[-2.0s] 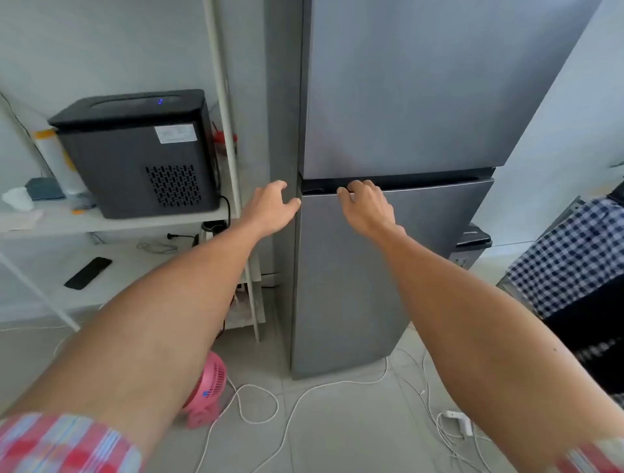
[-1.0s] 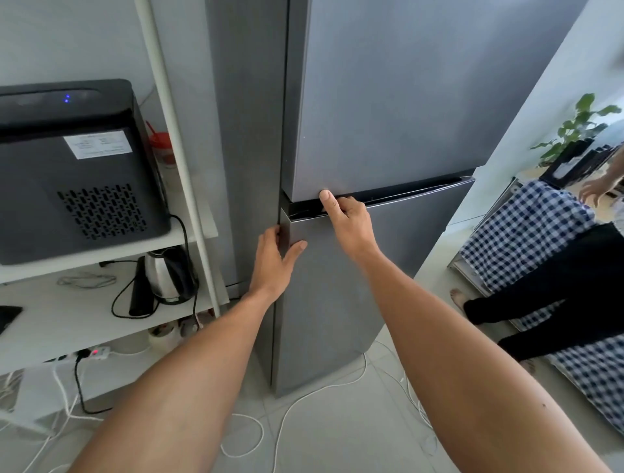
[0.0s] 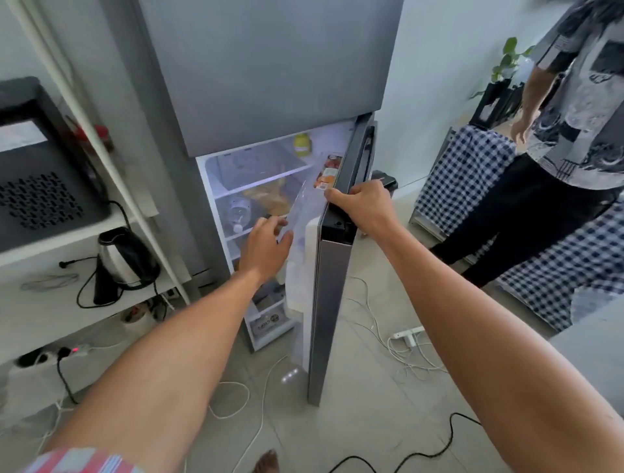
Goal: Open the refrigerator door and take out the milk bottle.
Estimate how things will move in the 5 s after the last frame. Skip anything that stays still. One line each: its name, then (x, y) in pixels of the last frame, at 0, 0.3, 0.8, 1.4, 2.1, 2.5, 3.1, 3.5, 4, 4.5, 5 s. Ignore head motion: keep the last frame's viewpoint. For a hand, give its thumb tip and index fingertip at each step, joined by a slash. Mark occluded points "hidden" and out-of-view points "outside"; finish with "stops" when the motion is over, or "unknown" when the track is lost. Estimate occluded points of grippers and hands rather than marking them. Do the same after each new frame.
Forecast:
gray lower refrigerator door: (336, 258) (377, 264) (400, 247) (403, 238) (402, 236) (400, 234) (408, 246) (393, 260) (343, 271) (298, 259) (291, 242)
white plastic milk bottle: hidden (436, 285) (436, 285) (436, 285) (436, 275) (423, 277) (413, 287) (364, 284) (238, 276) (166, 253) (153, 238)
blue bottle cap: hidden (444, 252) (444, 252) (444, 252) (442, 248) (404, 254) (408, 241) (367, 227) (245, 215) (155, 191) (129, 177)
left hand: (291, 230)/(287, 225) (351, 251)/(343, 243) (429, 256)/(416, 238) (425, 262)/(415, 236) (425, 263)/(436, 288) (394, 258)/(400, 275) (369, 241)/(382, 270) (337, 230)/(345, 255) (241, 219)/(252, 240) (162, 204)/(175, 231) (128, 197)/(138, 219)
right hand: (330, 192)/(358, 209) (405, 199)/(419, 209) (510, 214)/(509, 209) (530, 205)/(539, 191) (525, 208)/(536, 195) (524, 208)/(536, 195) (517, 218)/(522, 198) (483, 222)/(488, 215) (345, 229)/(360, 219) (260, 211)/(265, 198) (245, 201)/(228, 167)

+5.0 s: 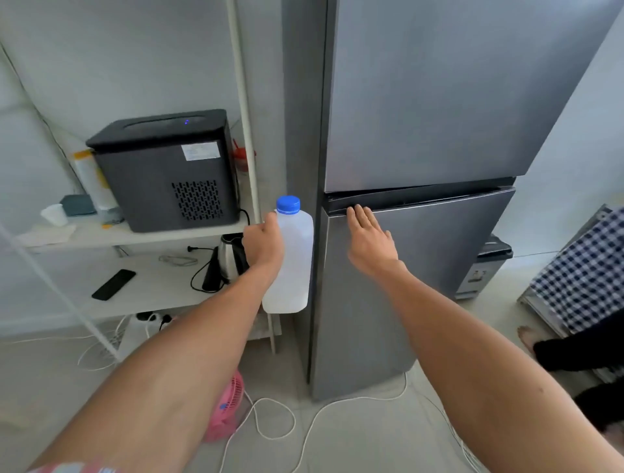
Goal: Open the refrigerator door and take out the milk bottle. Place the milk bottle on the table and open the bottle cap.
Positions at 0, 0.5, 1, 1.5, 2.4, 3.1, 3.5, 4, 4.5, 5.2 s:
white plastic milk bottle: (290, 258) (294, 253) (302, 254) (348, 270) outside hidden hidden hidden hidden hidden
blue bottle cap: (288, 204) (291, 199) (302, 198) (360, 209) outside hidden hidden hidden hidden hidden
left hand: (272, 215)/(273, 236) (276, 212)/(275, 231) (288, 210)/(277, 232) (341, 221)/(329, 244) outside unknown
right hand: (363, 240)/(355, 206) (354, 237)/(347, 200) (331, 265)/(324, 285) (369, 286)/(353, 293) outside unknown

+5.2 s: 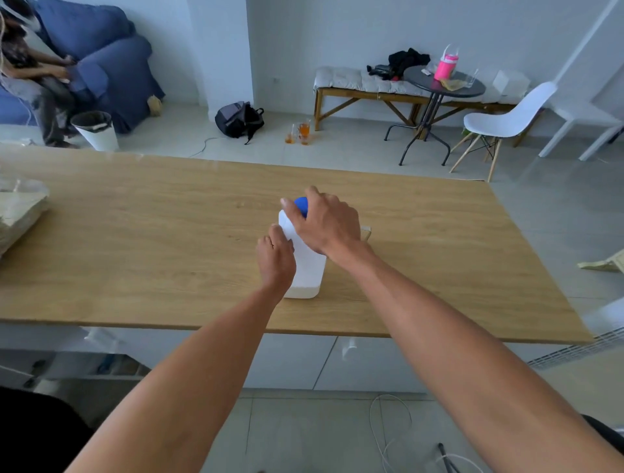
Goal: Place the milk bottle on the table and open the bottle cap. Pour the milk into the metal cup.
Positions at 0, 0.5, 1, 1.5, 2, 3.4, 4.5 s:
blue bottle cap: (301, 206) (300, 206) (301, 207) (302, 208) (302, 205) (337, 285) (336, 287)
left hand: (279, 234)/(279, 248) (277, 240)/(282, 238) (277, 241)/(283, 243) (278, 231)/(284, 245) (275, 236)/(282, 245) (277, 233)/(279, 243) (284, 216)/(282, 244)
right hand: (288, 196)/(311, 206) (288, 203)/(312, 210) (293, 202)/(313, 210) (289, 201)/(308, 206) (299, 208)/(305, 209) (328, 294)/(334, 278) (350, 249)/(344, 253)

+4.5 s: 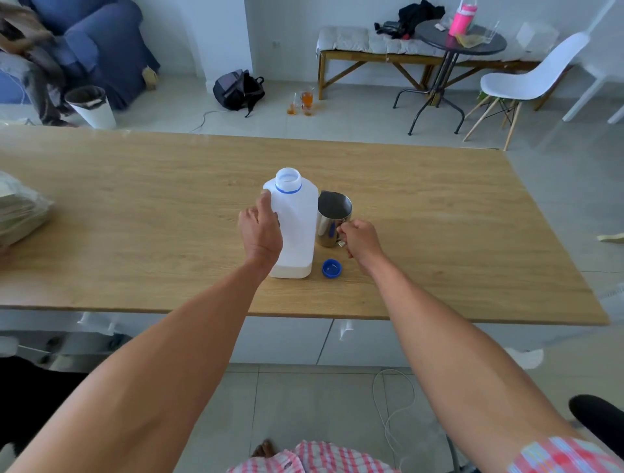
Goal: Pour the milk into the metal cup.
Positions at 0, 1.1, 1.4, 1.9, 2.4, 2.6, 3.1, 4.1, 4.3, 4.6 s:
white plastic milk bottle: (293, 227) (283, 250) (283, 244) (282, 236) (283, 232) stops
metal cup with handle: (332, 218) (357, 226) (354, 224) (355, 223) stops
left hand: (268, 194)/(266, 225) (304, 195)/(296, 213) (306, 191)/(296, 207) (312, 188)/(300, 202) stops

